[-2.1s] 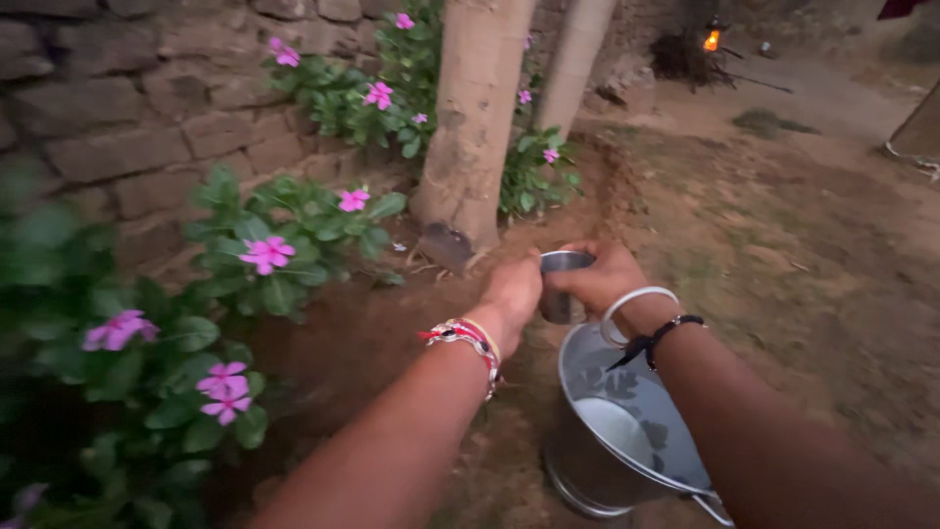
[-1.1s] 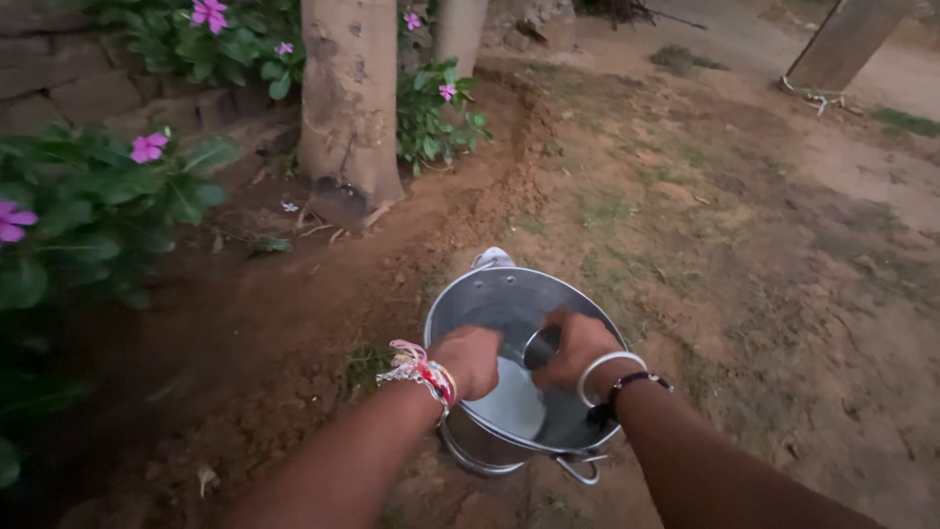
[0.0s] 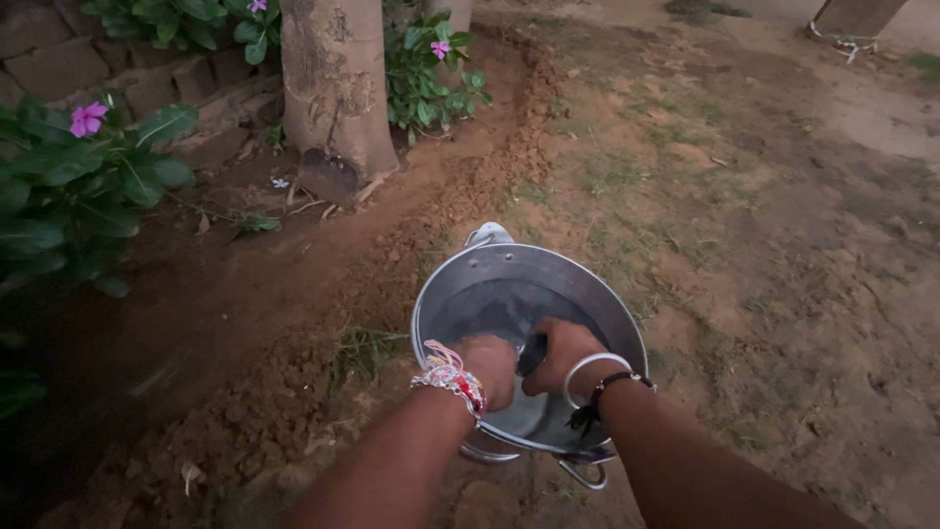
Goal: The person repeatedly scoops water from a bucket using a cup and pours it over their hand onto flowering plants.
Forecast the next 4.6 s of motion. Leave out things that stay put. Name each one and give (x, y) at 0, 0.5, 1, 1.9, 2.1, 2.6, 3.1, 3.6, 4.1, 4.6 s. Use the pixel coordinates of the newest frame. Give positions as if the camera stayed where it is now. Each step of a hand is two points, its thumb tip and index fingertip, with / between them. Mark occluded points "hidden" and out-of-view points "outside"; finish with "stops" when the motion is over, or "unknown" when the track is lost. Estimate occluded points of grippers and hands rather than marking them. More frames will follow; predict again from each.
small steel cup: (533, 354) (532, 357) (530, 329) (514, 264) (491, 239) (307, 172) outside outside outside outside
left hand: (493, 390)/(494, 374) (508, 389)/(502, 361) (519, 370)/(509, 319) (522, 297)/(501, 255) (497, 280)/(468, 242) (328, 218)/(306, 168) outside outside outside outside
right hand: (530, 391)/(538, 338) (521, 389)/(529, 330) (523, 350)/(528, 304) (492, 276)/(512, 238) (467, 254)/(491, 214) (265, 195)/(305, 141) outside outside outside outside

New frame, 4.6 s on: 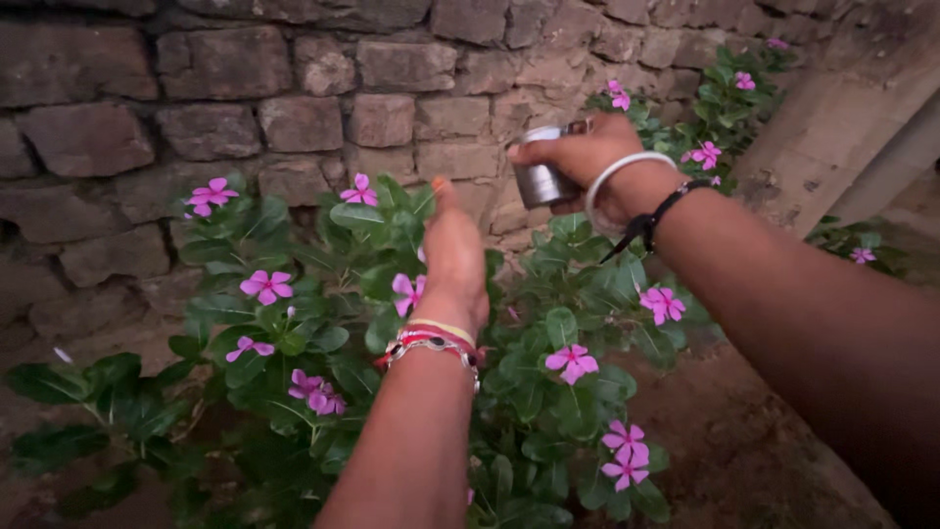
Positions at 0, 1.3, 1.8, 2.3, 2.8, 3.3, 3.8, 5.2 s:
small steel cup: (546, 168) (517, 161) (526, 164) (547, 159) (547, 146) (542, 133) (536, 124) (520, 118)
left hand: (440, 177)/(452, 200) (383, 219)/(405, 247) (358, 230)/(386, 253) (346, 247)/(383, 254) (346, 254)/(383, 261) (348, 254)/(388, 262) (341, 253)/(383, 261) (338, 266)/(376, 270)
right hand: (514, 154)/(542, 143) (486, 169)/(533, 133) (495, 170)/(542, 131) (521, 167)/(558, 116) (526, 173)/(553, 111) (523, 169)/(548, 102) (520, 163)/(545, 94) (515, 165)/(523, 84)

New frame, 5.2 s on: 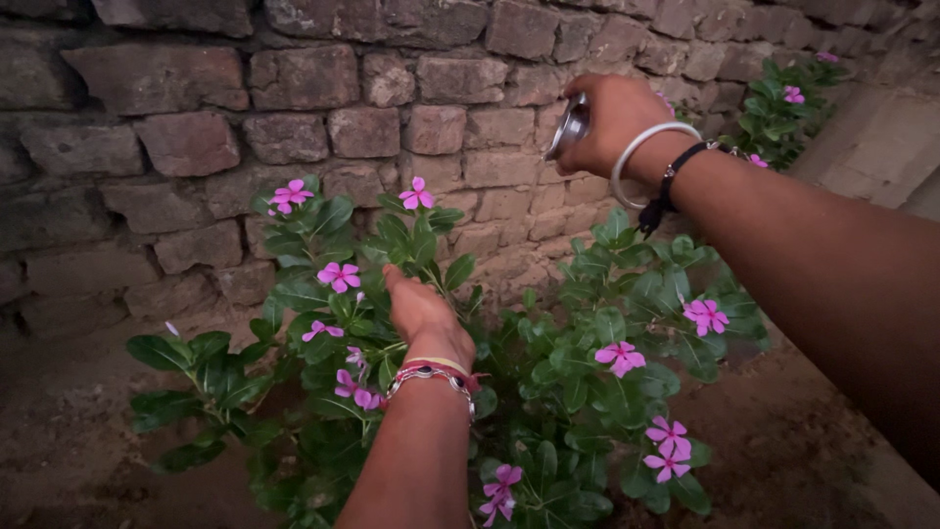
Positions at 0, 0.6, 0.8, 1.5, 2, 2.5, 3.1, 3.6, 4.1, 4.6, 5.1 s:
small steel cup: (568, 128) (553, 131) (548, 130) (556, 145) (616, 222) (745, 283) outside outside outside outside outside
left hand: (387, 267)/(419, 272) (383, 265)/(415, 274) (386, 260)/(419, 267) (395, 241)/(425, 255) (482, 200)/(506, 211) (732, 247)/(726, 268) outside outside outside outside outside
right hand: (563, 173)/(572, 94) (557, 173)/(547, 96) (551, 166)/(534, 87) (542, 191)/(545, 109) (591, 252)/(617, 182) (724, 302)/(746, 241) outside outside outside outside outside

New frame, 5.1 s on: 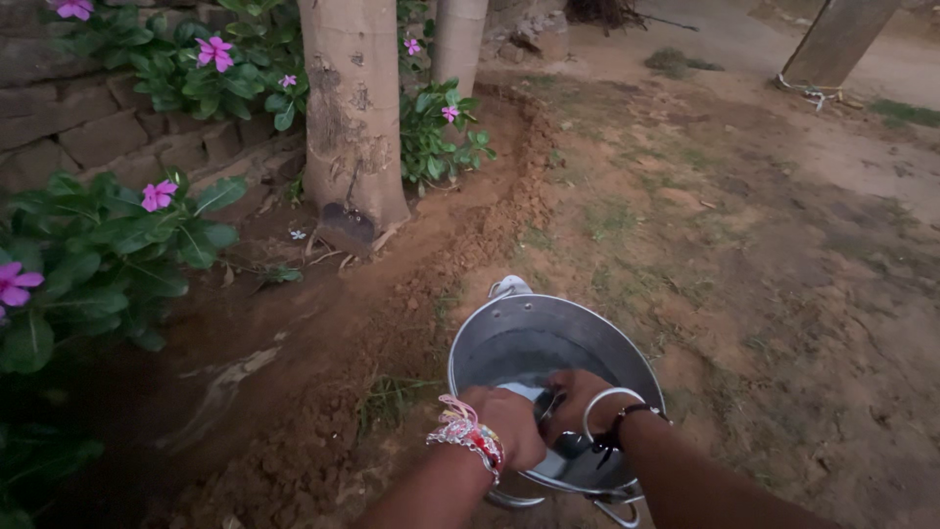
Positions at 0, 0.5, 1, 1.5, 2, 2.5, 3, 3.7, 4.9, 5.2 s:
small steel cup: (555, 419) (542, 404) (530, 393) (539, 363) (540, 339) (535, 303) (494, 264) (294, 219) outside outside
left hand: (530, 444)/(509, 426) (527, 443)/(518, 432) (529, 437)/(525, 424) (526, 422)/(528, 374) (542, 390)/(525, 324) (530, 335)/(531, 300) (483, 309)/(482, 264) (270, 261)/(198, 168) outside outside
right hand: (545, 440)/(545, 392) (541, 425)/(538, 392) (536, 422)/(547, 369) (532, 386)/(562, 350) (528, 355)/(549, 320) (526, 318)/(546, 275) (476, 285)/(493, 235) (284, 239)/(328, 182) outside unknown

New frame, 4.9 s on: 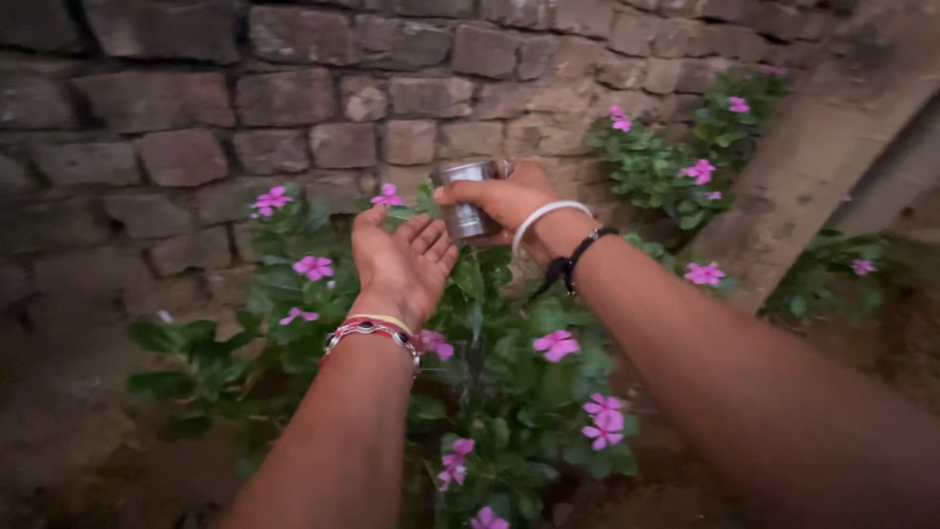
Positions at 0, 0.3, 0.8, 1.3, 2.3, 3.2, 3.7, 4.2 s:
small steel cup: (468, 201) (418, 201) (440, 211) (383, 194) (343, 195) (317, 202) (288, 206) (277, 217)
left hand: (383, 206)/(431, 217) (341, 239)/(386, 237) (304, 244)/(348, 242) (339, 229)/(371, 227) (276, 250)/(314, 251) (243, 260)/(281, 261) (209, 266)/(258, 259) (234, 279)/(259, 275)
right hand: (444, 196)/(459, 185) (390, 196)/(412, 186) (413, 205)/(439, 186) (351, 189)/(389, 187) (312, 186)/(350, 194) (288, 202)/(333, 197) (255, 205)/(305, 174) (250, 209)/(297, 214)

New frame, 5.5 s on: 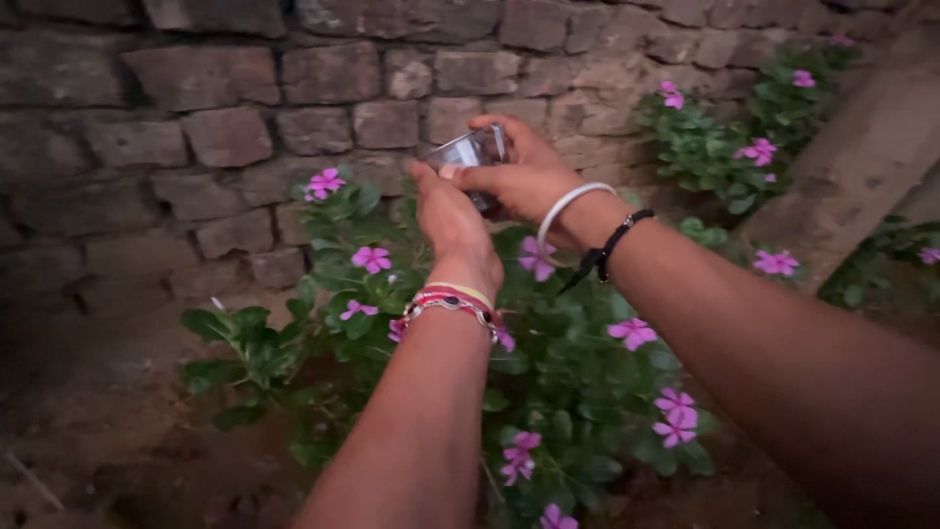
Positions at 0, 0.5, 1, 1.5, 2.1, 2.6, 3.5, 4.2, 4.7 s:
small steel cup: (468, 165) (569, 154) (811, 167) outside outside outside outside outside outside
left hand: (412, 165)/(456, 161) (518, 137)/(547, 135) (766, 144)/(760, 150) outside outside outside outside outside outside
right hand: (454, 177)/(475, 126) (571, 181)/(586, 121) (803, 194)/(825, 137) outside outside outside outside outside outside

